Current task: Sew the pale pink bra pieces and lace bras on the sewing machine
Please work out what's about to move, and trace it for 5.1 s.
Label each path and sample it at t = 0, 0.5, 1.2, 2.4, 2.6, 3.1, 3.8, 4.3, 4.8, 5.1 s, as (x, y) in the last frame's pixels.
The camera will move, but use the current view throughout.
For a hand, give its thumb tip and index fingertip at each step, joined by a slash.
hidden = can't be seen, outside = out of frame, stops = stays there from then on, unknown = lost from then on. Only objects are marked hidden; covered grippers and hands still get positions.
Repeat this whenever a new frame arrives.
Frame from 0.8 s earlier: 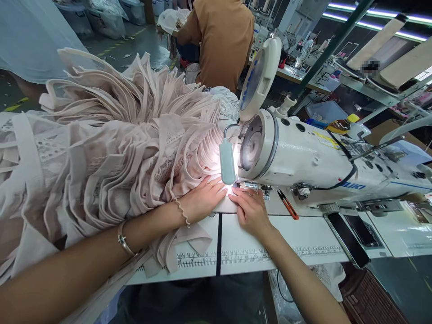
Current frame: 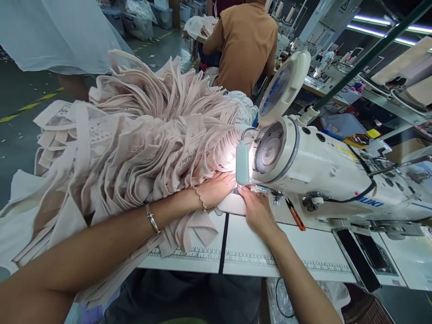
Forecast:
pale pink lace bra piece: (216, 171) (216, 172) (218, 168) (218, 166) (219, 165) (216, 159) (211, 151) hidden hidden hidden
pale pink lace bra piece: hidden hidden hidden hidden hidden hidden (205, 181) (207, 178) (208, 175) (203, 196)
left hand: (233, 185)/(235, 185) (230, 185)/(227, 192) (231, 187)/(234, 186) (231, 187)/(230, 188) (232, 186)/(231, 187) unknown
right hand: (251, 202)/(238, 189) (251, 194)/(241, 186) (255, 201)/(241, 187) (254, 203)/(240, 187) (254, 202)/(240, 187) (244, 193)/(241, 183) (241, 208)/(240, 213) (262, 209)/(261, 205) (255, 210)/(250, 204) (255, 200)/(252, 199)

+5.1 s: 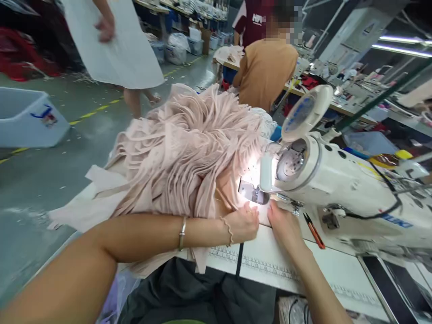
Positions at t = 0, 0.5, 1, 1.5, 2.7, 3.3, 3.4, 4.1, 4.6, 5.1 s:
pale pink lace bra piece: (224, 200) (226, 194) (225, 195) (223, 190) (226, 186) (227, 183) (226, 184) (230, 177) (230, 180) (229, 181)
left hand: (253, 221)/(258, 214) (247, 209)/(259, 208) (250, 216)/(258, 209) (250, 204)/(249, 206) (256, 209)/(259, 205) (255, 207)/(257, 204) (255, 207)/(256, 205) (247, 197)/(252, 198) (245, 201)/(254, 199) (247, 204)/(252, 204)
right hand: (272, 211)/(269, 209) (262, 209)/(260, 210) (262, 209)/(259, 210) (257, 211)/(255, 202) (269, 211)/(256, 197) (268, 209)/(256, 196) (267, 209)/(256, 196) (269, 209)/(257, 197) (265, 208)/(256, 202) (263, 208)/(259, 205)

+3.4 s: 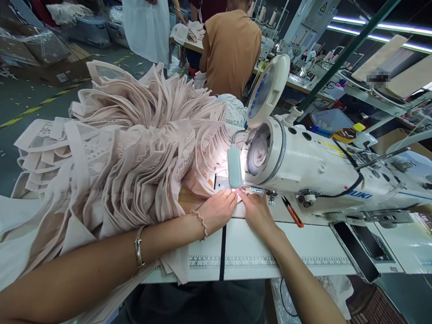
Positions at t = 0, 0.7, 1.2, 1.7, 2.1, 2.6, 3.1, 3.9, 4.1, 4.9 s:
left hand: (233, 202)/(235, 199) (224, 193)/(230, 193) (222, 197)/(232, 194) (225, 200)/(231, 199) (226, 202)/(225, 207) (228, 200)/(226, 204) (226, 197)/(224, 206) (218, 199)/(226, 203) (217, 200)/(227, 202) (226, 193)/(226, 199)
right hand: (247, 200)/(234, 189) (248, 200)/(235, 191) (243, 201)/(234, 196) (241, 201)/(237, 199) (237, 202)/(236, 209) (242, 203)/(237, 204) (249, 207)/(237, 204) (249, 207)/(234, 206) (247, 206)/(233, 206) (246, 205)/(233, 197)

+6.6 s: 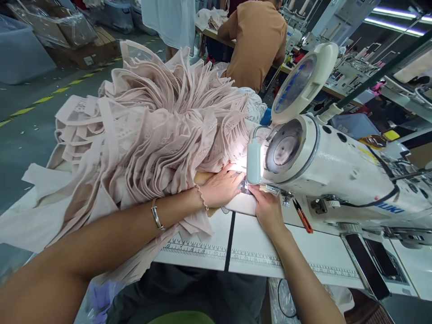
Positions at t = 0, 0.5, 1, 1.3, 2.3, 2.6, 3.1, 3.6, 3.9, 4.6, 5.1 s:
pale pink lace bra piece: (227, 162) (226, 160) (225, 159) (226, 160) (227, 156) (229, 149) (231, 150) (232, 148) (230, 146) (225, 148) hidden
pale pink lace bra piece: hidden hidden hidden hidden hidden hidden hidden hidden hidden (199, 179) (218, 180)
left hand: (241, 188)/(241, 182) (240, 187)/(242, 184) (239, 186)/(238, 186) (239, 185)/(238, 186) (230, 171)/(230, 179) (231, 168)/(230, 173) (230, 165)/(229, 169) (228, 165)/(231, 172) (230, 164)/(232, 169) (202, 194)/(205, 193) (198, 251)/(188, 254)
right hand: (261, 199)/(247, 187) (261, 201)/(247, 186) (259, 201)/(246, 185) (259, 202)/(245, 186) (259, 196)/(250, 189) (259, 196)/(250, 190) (259, 196)/(249, 191) (258, 196)/(249, 190) (258, 196)/(249, 190) (225, 210)/(216, 201) (254, 213)/(258, 217)

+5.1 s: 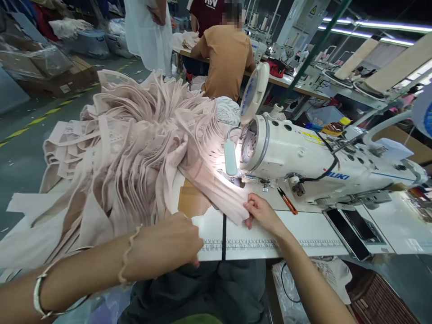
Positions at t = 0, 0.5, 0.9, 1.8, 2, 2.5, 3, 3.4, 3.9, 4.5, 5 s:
pale pink lace bra piece: (206, 180) (195, 179) (196, 177) (198, 182) (202, 188) (200, 185) (200, 184) (200, 183) (200, 182) stops
left hand: (195, 245)/(186, 248) (211, 197)/(216, 196) (217, 188)/(224, 188) (220, 191)/(228, 187) (225, 201)/(236, 195) (225, 201)/(234, 194) (228, 197)/(233, 193) (233, 198)/(236, 195) (232, 197)/(237, 192) (232, 193)/(235, 190) (231, 193)/(236, 188)
right hand: (242, 203)/(246, 207) (272, 194)/(267, 192) (250, 198)/(245, 199) (238, 191)/(237, 192) (239, 193)/(238, 194) (240, 191)/(237, 194) (236, 199)/(231, 189) (243, 192)/(233, 186) (246, 193)/(233, 184) stops

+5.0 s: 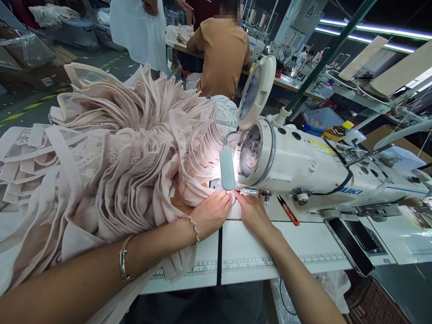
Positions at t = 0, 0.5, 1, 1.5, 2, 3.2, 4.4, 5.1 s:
pale pink lace bra piece: (193, 187) (194, 180) (195, 179) (197, 185) (195, 186) (194, 182) (202, 177) (204, 169)
left hand: (228, 205)/(233, 198) (216, 199)/(221, 201) (219, 198)/(223, 197) (222, 203)/(224, 205) (224, 203)/(224, 204) (218, 202)/(225, 199) (220, 197)/(218, 197) (221, 191)/(224, 187)
right hand: (243, 202)/(229, 191) (246, 204)/(230, 199) (247, 204)/(232, 198) (233, 205)/(232, 207) (237, 202)/(234, 206) (242, 207)/(229, 205) (245, 199)/(233, 189) (248, 201)/(234, 190)

